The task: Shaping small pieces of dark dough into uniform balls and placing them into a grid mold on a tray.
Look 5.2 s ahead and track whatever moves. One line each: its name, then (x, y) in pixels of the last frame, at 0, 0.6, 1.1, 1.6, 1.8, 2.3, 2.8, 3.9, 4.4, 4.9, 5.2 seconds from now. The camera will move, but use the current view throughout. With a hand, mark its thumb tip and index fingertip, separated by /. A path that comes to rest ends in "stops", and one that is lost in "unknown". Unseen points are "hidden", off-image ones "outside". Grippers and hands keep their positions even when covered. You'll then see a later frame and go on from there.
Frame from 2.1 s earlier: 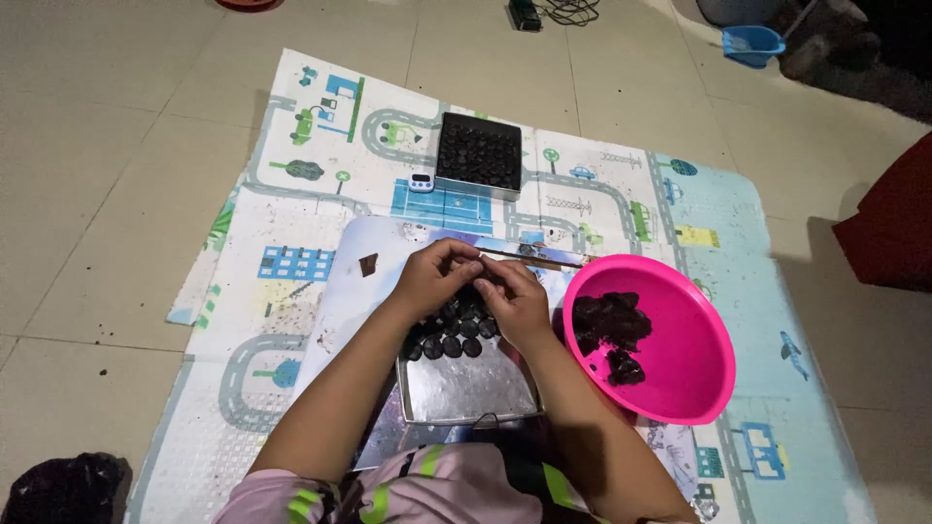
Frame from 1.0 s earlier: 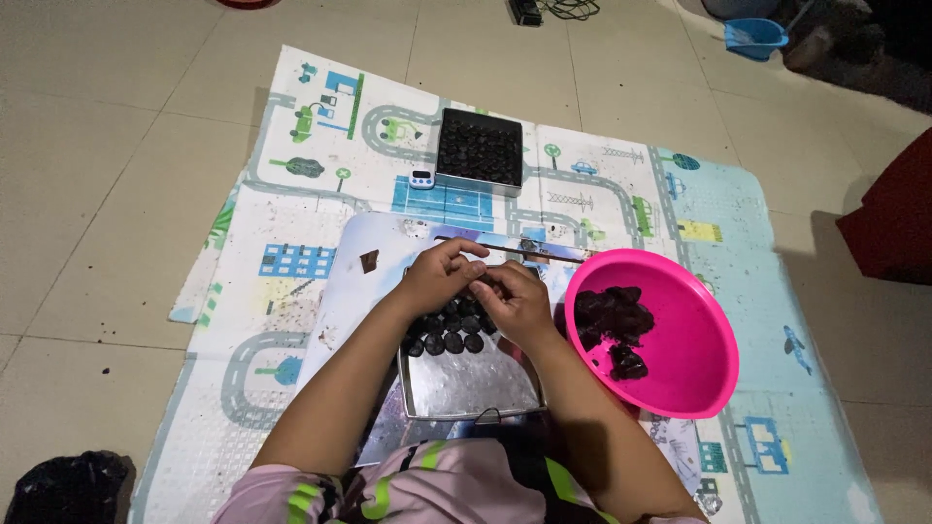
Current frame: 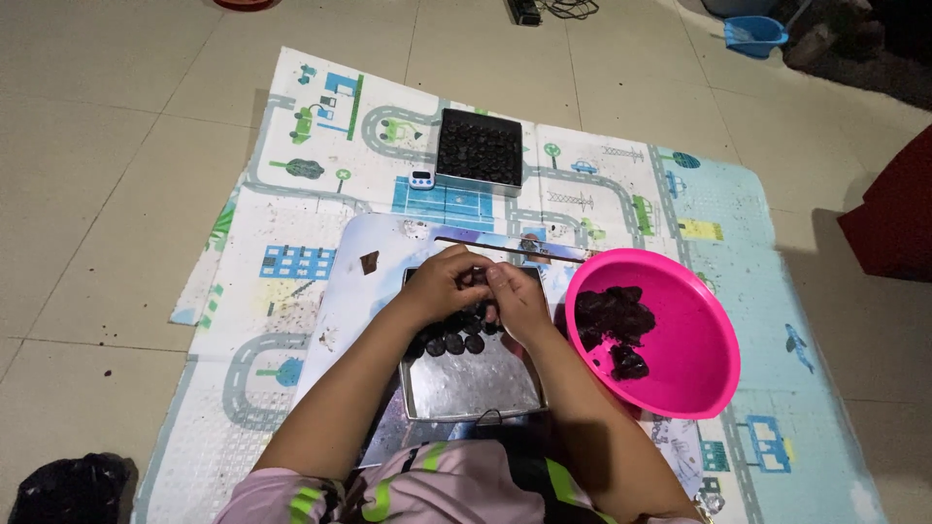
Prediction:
left hand: (488, 295)/(491, 268) (494, 309)/(493, 257) (495, 304)/(494, 256) (487, 293)/(493, 254) (486, 291)/(491, 246) (481, 284)/(485, 243) (483, 280)/(481, 236) (481, 269)/(483, 237) (482, 268)/(481, 237) (482, 266)/(480, 236) (471, 276)/(489, 254)
right hand: (496, 271)/(480, 276) (498, 273)/(487, 278) (497, 276)/(488, 270) (491, 279)/(486, 274) (492, 278)/(485, 294) (490, 278)/(481, 278) (486, 286)/(477, 289) (477, 306)/(468, 304) (483, 304)/(469, 307) (485, 282)/(473, 262) (491, 272)/(480, 277)

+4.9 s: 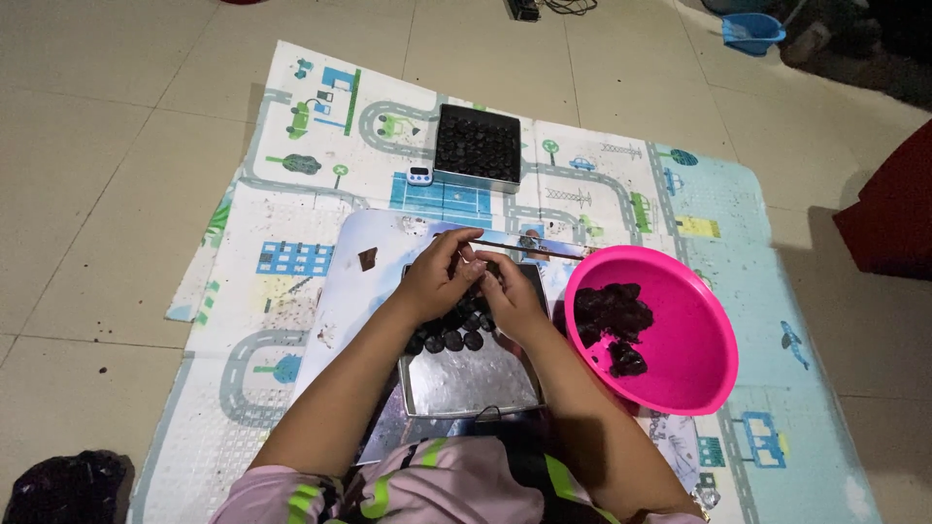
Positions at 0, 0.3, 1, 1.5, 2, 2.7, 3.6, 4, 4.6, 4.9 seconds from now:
left hand: (482, 262)/(479, 231) (470, 272)/(489, 249) (480, 265)/(472, 285) (473, 269)/(470, 280) (472, 281)/(477, 286) (465, 281)/(480, 284) (495, 310)/(481, 307) (495, 307)/(479, 320) (497, 310)/(478, 326) (499, 302)/(483, 318)
right hand: (484, 278)/(472, 258) (490, 268)/(479, 273) (495, 267)/(479, 286) (510, 259)/(491, 269) (507, 261)/(486, 277) (495, 263)/(483, 273) (495, 314)/(490, 281) (498, 312)/(493, 295) stops

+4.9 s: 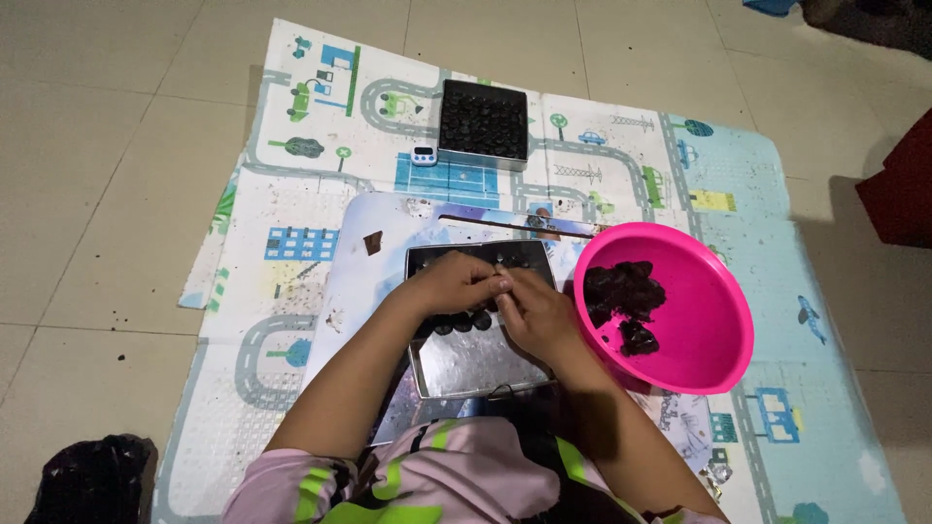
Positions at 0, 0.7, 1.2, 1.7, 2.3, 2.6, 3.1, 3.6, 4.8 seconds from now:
left hand: (504, 284)/(488, 301) (496, 284)/(484, 296) (495, 282)/(488, 284) (500, 295)/(486, 299) (504, 300)/(484, 301) (503, 288)/(499, 284) (502, 275)/(475, 297) (499, 280)/(478, 296) (497, 279)/(492, 281)
right hand: (502, 294)/(496, 282) (501, 297)/(498, 283) (499, 300)/(498, 278) (500, 300)/(500, 283) (502, 295)/(497, 280) (494, 303)/(509, 251) (496, 301)/(496, 276) (495, 302)/(499, 268) (503, 295)/(517, 275)

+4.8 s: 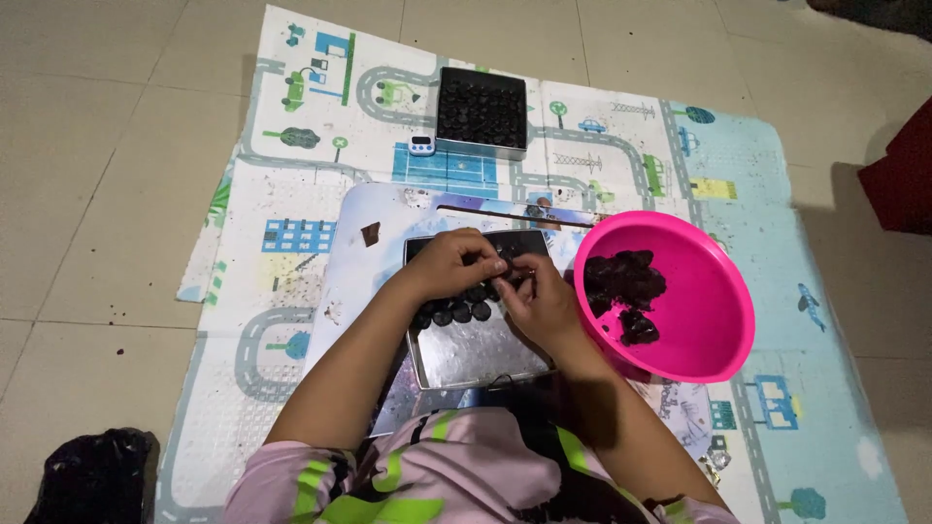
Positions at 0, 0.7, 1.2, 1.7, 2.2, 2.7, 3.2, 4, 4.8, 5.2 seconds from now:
left hand: (499, 268)/(494, 270) (499, 289)/(471, 296) (503, 292)/(472, 300) (505, 292)/(483, 299) (502, 291)/(482, 291) (504, 292)/(493, 298) (503, 293)/(489, 296) (501, 289)/(481, 297) (499, 296)/(492, 284) (500, 283)/(496, 288)
right hand: (505, 284)/(519, 264) (489, 301)/(498, 268) (494, 300)/(505, 275) (499, 297)/(501, 269) (499, 295)/(499, 267) (507, 291)/(506, 274) (499, 300)/(505, 272) (501, 290)/(501, 279) (505, 290)/(512, 262) (504, 287)/(505, 259)

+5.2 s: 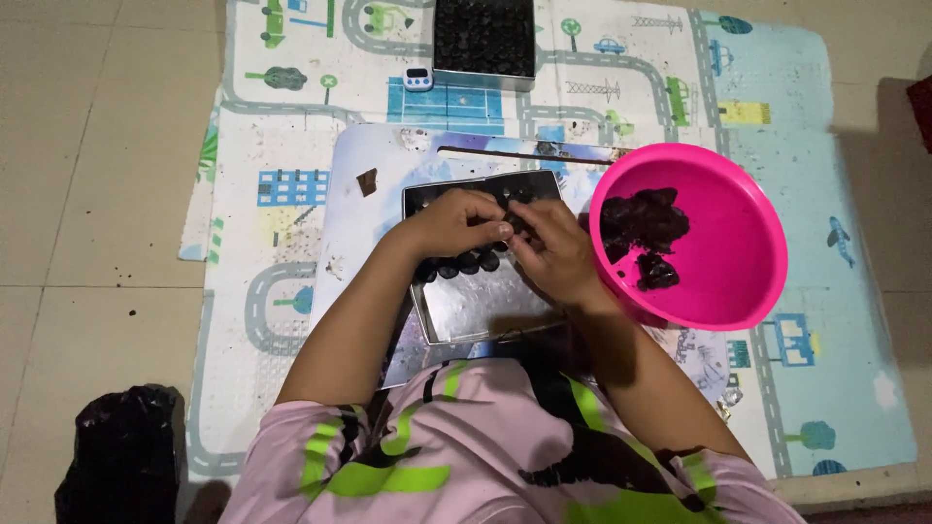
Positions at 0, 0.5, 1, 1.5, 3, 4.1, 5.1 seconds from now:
left hand: (507, 232)/(504, 238) (508, 217)/(491, 235) (506, 222)/(506, 212) (507, 222)/(506, 208) (502, 217)/(500, 211) (503, 221)/(507, 200) (503, 235)/(499, 227)
right hand: (512, 236)/(512, 206) (513, 230)/(511, 198) (513, 228)/(519, 200) (519, 224)/(516, 205) stops

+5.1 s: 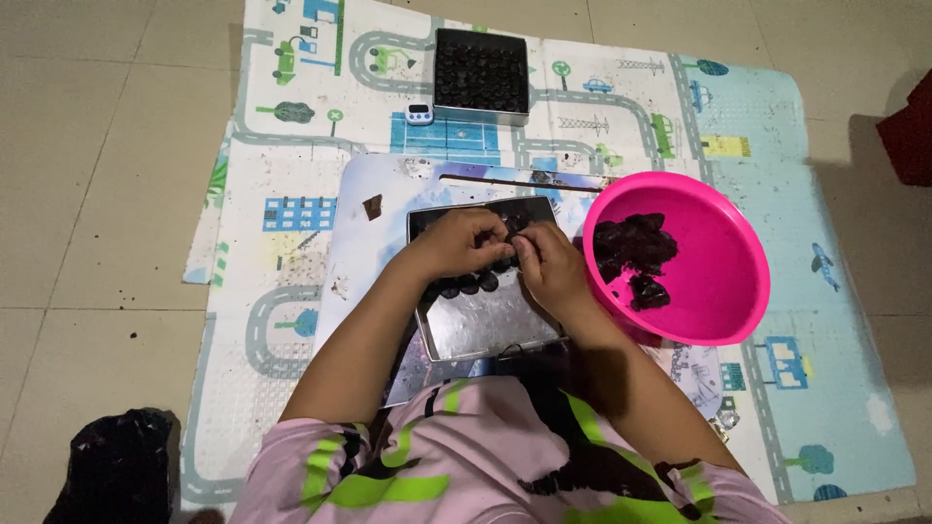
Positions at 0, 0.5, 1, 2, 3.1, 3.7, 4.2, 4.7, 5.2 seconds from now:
left hand: (502, 253)/(498, 246) (504, 242)/(500, 229) (502, 229)/(500, 237) (504, 244)/(504, 226) (508, 245)/(508, 232) (505, 248)/(505, 241) (503, 246)/(502, 234) (503, 238)/(512, 207) (503, 241)/(509, 212)
right hand: (520, 239)/(517, 240) (527, 244)/(537, 207) (528, 242)/(533, 229) (522, 240)/(517, 233) (518, 249)/(512, 252) (525, 241)/(520, 258) (528, 244)/(534, 230) (526, 244)/(529, 214) (521, 243)/(525, 218)

